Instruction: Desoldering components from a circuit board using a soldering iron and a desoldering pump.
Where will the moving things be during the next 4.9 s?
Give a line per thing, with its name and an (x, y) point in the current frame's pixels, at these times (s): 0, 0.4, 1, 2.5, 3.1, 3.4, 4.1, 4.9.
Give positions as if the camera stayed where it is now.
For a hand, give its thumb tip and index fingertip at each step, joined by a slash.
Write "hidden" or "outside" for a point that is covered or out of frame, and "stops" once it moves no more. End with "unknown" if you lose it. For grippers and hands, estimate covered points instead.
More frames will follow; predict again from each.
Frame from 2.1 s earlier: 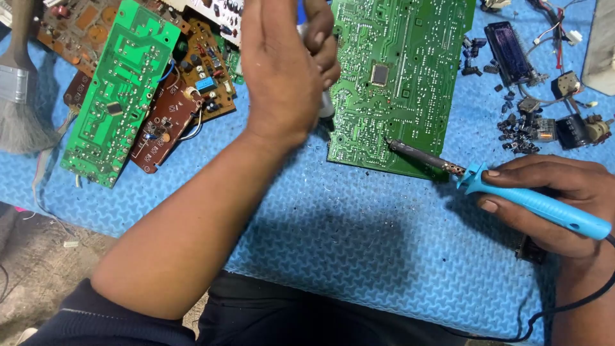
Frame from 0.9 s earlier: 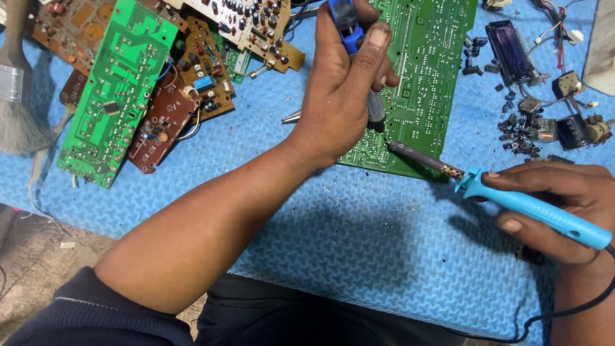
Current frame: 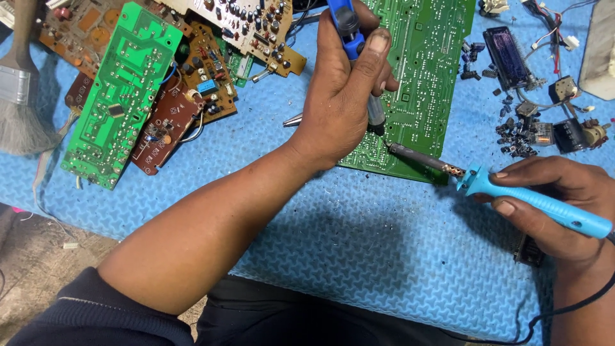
light blue soldering iron: (500, 191) (496, 198) (489, 205) (494, 198) (495, 199) (495, 199) (496, 198) (511, 189)
blue and silver desoldering pump: (357, 52) (357, 53) (358, 53) (351, 49) (340, 46) (346, 51) (364, 59) (341, 61)
left hand: (381, 41)/(375, 23) (381, 43)/(376, 23) (382, 44)/(377, 22) (374, 34)/(373, 11) (350, 20)/outside (361, 27)/outside (383, 47)/(383, 14) (343, 28)/(345, 17)
right hand: (499, 205)/(501, 181) (489, 217)/(494, 184) (476, 224)/(487, 195) (490, 216)/(494, 183) (487, 216)/(492, 185) (487, 215)/(492, 184) (487, 215)/(492, 184) (516, 199)/(518, 175)

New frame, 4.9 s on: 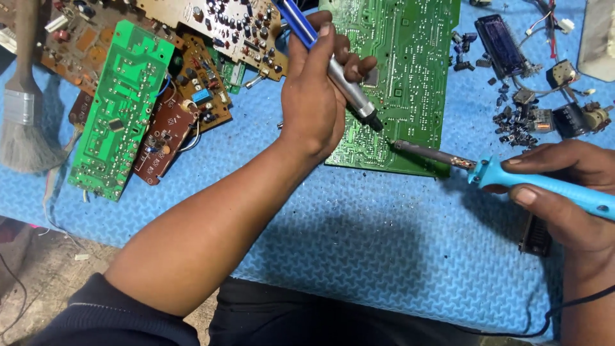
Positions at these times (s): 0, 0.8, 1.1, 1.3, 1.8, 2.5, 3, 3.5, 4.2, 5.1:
light blue soldering iron: (509, 179) (501, 179) (501, 181) (501, 182) (500, 182) (497, 185) stops
blue and silver desoldering pump: (328, 62) (328, 62) (328, 62) (329, 63) (327, 63) (326, 51) (289, 58) (322, 48) (359, 54) (359, 53)
left hand: (327, 30)/(329, 19) (327, 33)/(327, 20) (329, 35)/(330, 18) (329, 34)/(331, 19) (329, 35)/(331, 18) (326, 21)/(338, 1) outside/(296, 42) (331, 15)/outside (385, 45)/outside (385, 48)/outside
right hand: (514, 189)/(515, 165) (499, 190)/(502, 166) (497, 194)/(499, 169) (499, 195)/(500, 169) (496, 197)/(498, 171) (494, 199)/(496, 175) (495, 199)/(500, 176) (498, 199)/(498, 172) stops

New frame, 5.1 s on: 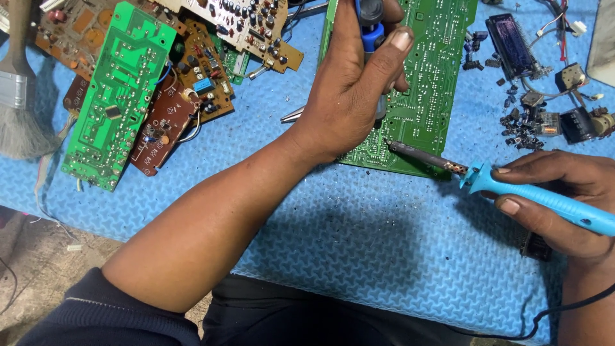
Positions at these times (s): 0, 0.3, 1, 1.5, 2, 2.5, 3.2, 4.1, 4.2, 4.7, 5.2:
light blue soldering iron: (504, 188) (504, 188) (504, 190) (496, 201) (501, 193) (506, 188) (504, 186) (503, 186) (504, 186) (502, 187) (521, 182)
blue and silver desoldering pump: (373, 46) (373, 46) (374, 46) (373, 46) (372, 46) (373, 46) (373, 47) (362, 49) (363, 49) (416, 96) (344, 54)
left hand: (401, 41)/outside (402, 40)/outside (403, 42)/outside (401, 42)/outside (401, 41)/outside (402, 42)/outside (402, 41)/outside (386, 31)/(387, 9) (388, 33)/(389, 11) (444, 119)/(447, 80) (347, 20)/(347, 12)
right hand: (502, 201)/(503, 173) (501, 202)/(505, 176) (502, 204)/(501, 175) (485, 222)/(489, 185) (495, 213)/(500, 179) (501, 203)/(508, 174) (499, 202)/(505, 174) (494, 199)/(503, 172) (496, 199)/(502, 173) (494, 200)/(499, 172) (520, 193)/(524, 168)

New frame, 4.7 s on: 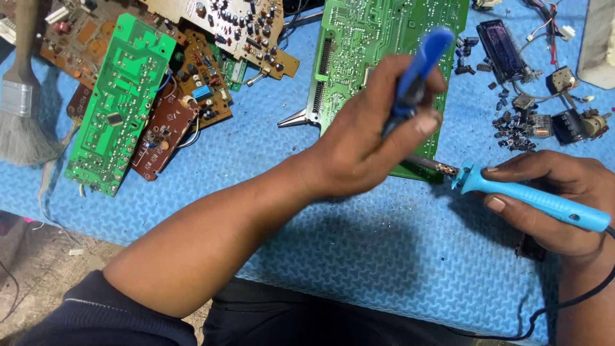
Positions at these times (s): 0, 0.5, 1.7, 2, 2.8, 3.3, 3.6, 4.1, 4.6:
light blue soldering iron: (496, 187) (514, 182) (512, 180) (513, 180) (505, 179) stops
blue and silver desoldering pump: (406, 100) (338, 61) (336, 68) (336, 68) (334, 61) stops
left hand: (432, 121)/(434, 85) (340, 28)/(340, 21) (337, 35)/(336, 32) (337, 36)/(337, 33) (340, 33)/(341, 21) (337, 34)/(336, 23) stops
right hand: (488, 201)/(492, 173) (514, 193)/(516, 168) (514, 189)/(514, 166) (512, 189)/(515, 168) (502, 189)/(507, 168) (505, 189)/(510, 168) (505, 189)/(510, 169) (507, 188)/(510, 167) (504, 192)/(510, 170)

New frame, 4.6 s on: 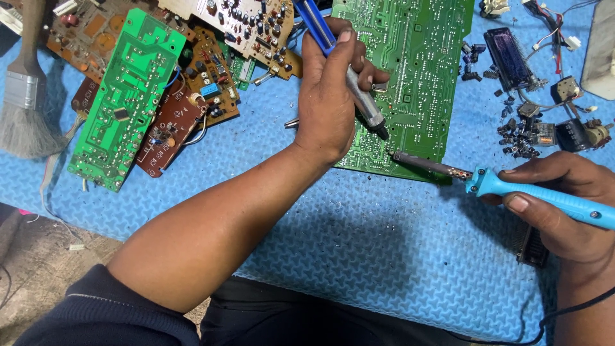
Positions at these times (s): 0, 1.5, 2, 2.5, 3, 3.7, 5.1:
blue and silver desoldering pump: (342, 66) (342, 54) (322, 44) (299, 44) (351, 55) (360, 55) (369, 60)
left hand: (347, 37)/(346, 26) (351, 30)/(352, 12) outside/(324, 27) outside/(283, 13) (371, 24)/outside (383, 37)/outside (391, 50)/(386, 9)
right hand: (506, 199)/(513, 177) (501, 200)/(506, 179) (493, 201)/(500, 181) (491, 198)/(498, 177) (496, 205)/(500, 180) (496, 208)/(500, 181) (492, 204)/(498, 181)

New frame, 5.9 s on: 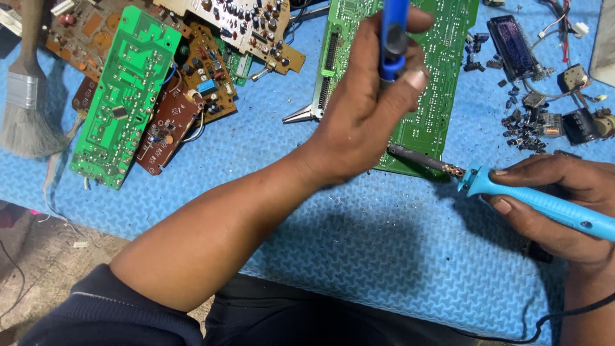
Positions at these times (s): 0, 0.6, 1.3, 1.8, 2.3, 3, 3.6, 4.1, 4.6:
light blue soldering iron: (503, 191) (520, 186) (516, 185) (515, 186) (515, 186) (509, 189) stops
blue and silver desoldering pump: (392, 67) (353, 57) (345, 58) (345, 58) (346, 59) (346, 59) (329, 46) (304, 43) (350, 46)
left hand: (421, 74)/(424, 22) (360, 27)/(354, 10) (348, 31)/(347, 13) (351, 31)/(348, 7) (351, 31)/(348, 6) (353, 34)/(351, 5) outside/(350, 7) outside/(283, 13) (369, 16)/outside
right hand: (495, 200)/(500, 175) (530, 198)/(533, 173) (515, 194)/(520, 172) (512, 195)/(518, 172) (513, 197)/(518, 173) (502, 200)/(510, 178) (497, 202)/(506, 181) stops

